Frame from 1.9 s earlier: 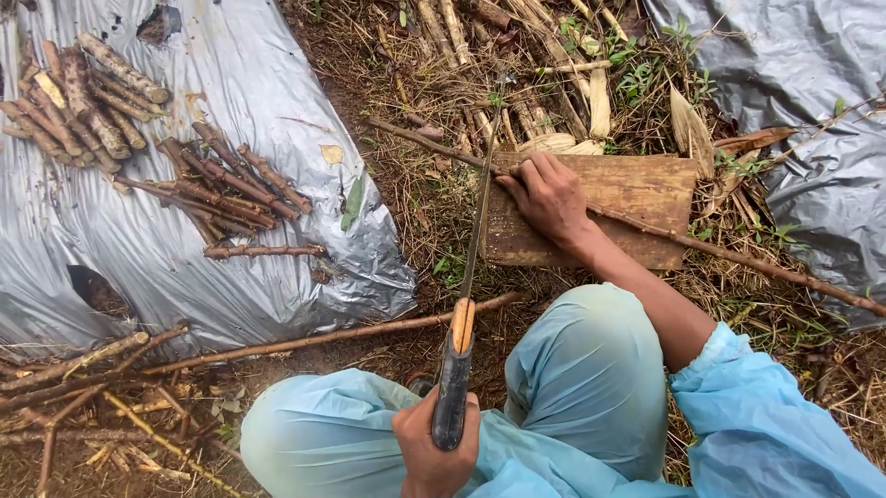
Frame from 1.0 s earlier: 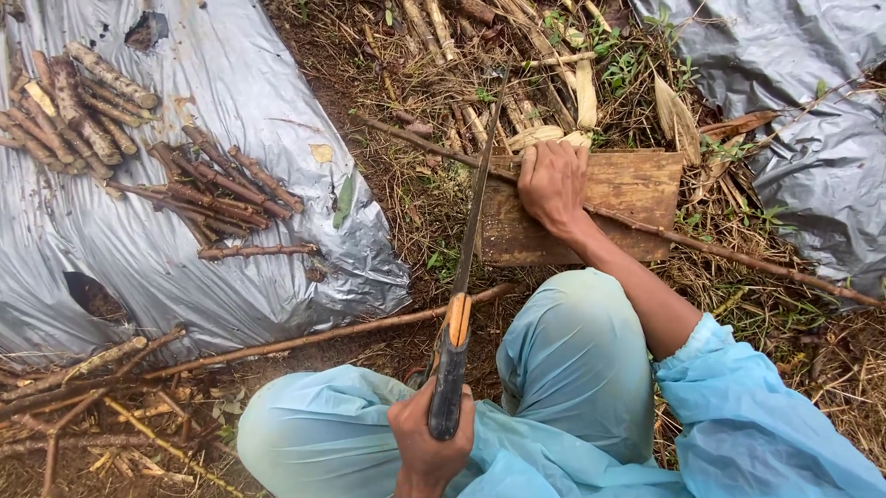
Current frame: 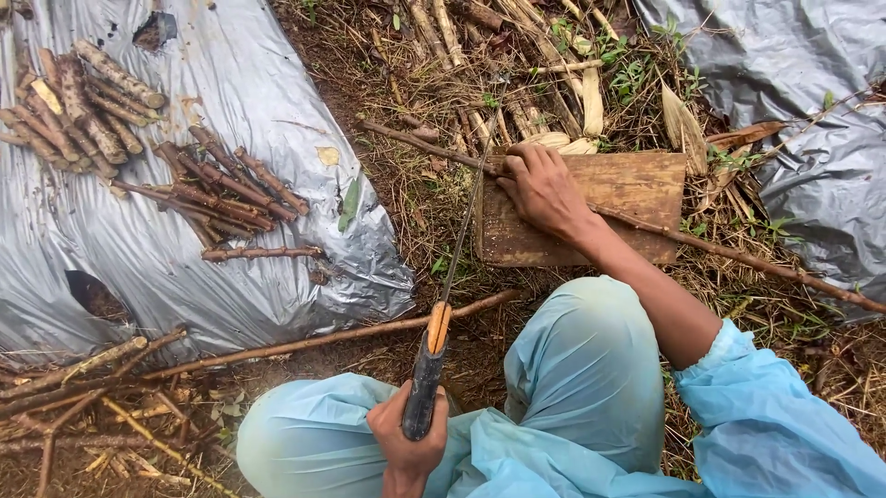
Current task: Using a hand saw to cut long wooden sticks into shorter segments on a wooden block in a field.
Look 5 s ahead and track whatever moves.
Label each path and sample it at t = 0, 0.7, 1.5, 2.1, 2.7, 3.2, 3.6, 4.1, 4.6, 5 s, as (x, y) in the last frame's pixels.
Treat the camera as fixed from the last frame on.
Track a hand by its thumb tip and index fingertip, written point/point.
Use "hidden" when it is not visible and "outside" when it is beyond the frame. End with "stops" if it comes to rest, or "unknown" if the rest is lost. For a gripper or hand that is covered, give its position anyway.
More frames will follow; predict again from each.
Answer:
hand saw with black and orange handle: (450, 281) (457, 268) (458, 267) (457, 256) (470, 213) (415, 243) (389, 185) (370, 198) (409, 209) (476, 217)
long brown wooden stick: (626, 220) (609, 211) (614, 215) (619, 210) (626, 218) (679, 234) (698, 269) (662, 252) (640, 243) (642, 240)
left hand: (441, 393)/(440, 407) (448, 395)/(444, 409) (453, 400)/(449, 417) (450, 379)/(445, 399) (463, 337)/(461, 354) (416, 381)/(412, 399) (380, 325)/(360, 357) (372, 335)/(359, 368) (415, 354)/(409, 373) (456, 358)/(450, 375)
right hand: (500, 179)/(508, 158) (499, 179)/(513, 169) (523, 154)/(534, 160) (529, 157)/(533, 183) (530, 160)/(533, 188) (521, 152)/(525, 151) (582, 227)/(581, 194) (564, 204)/(562, 188) (521, 189)/(533, 182) (522, 183)/(534, 179)

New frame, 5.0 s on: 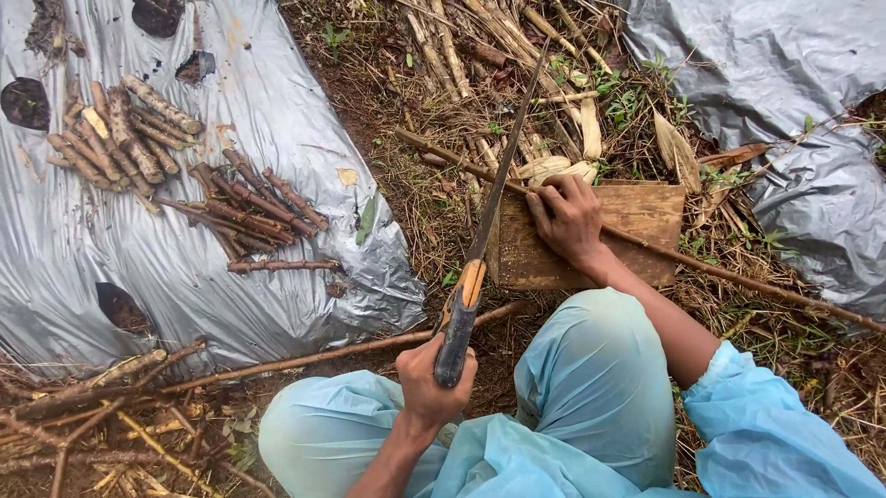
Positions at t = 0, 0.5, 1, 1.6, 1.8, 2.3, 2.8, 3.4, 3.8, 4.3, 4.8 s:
hand saw with black and orange handle: (487, 221) (493, 225) (487, 235) (480, 260) (481, 259) (470, 275) (478, 252) (462, 282) (452, 295) (439, 315) (442, 317)
long brown wooden stick: (641, 243) (634, 237) (630, 240) (631, 240) (631, 242) (627, 237) (633, 256) (632, 255) (632, 256) (630, 264) (623, 255)
left hand: (469, 353)/(464, 369) (476, 357)/(465, 376) (472, 367)/(468, 382) (467, 401)/(467, 411) (467, 391)/(465, 407) (457, 409)/(460, 417) (453, 386)/(448, 401) (440, 404)/(437, 420) (429, 426)/(427, 435) (409, 446)/(403, 458) (418, 445)/(412, 446)
right hand: (528, 194)/(539, 190) (535, 158)/(553, 196) (543, 168)/(546, 200) (546, 175)/(546, 200) (543, 176)/(543, 204) (544, 171)/(543, 197) (517, 186)/(531, 189) (520, 185)/(528, 191) (519, 183)/(528, 189) (510, 194)/(517, 174) (512, 190)/(521, 179)

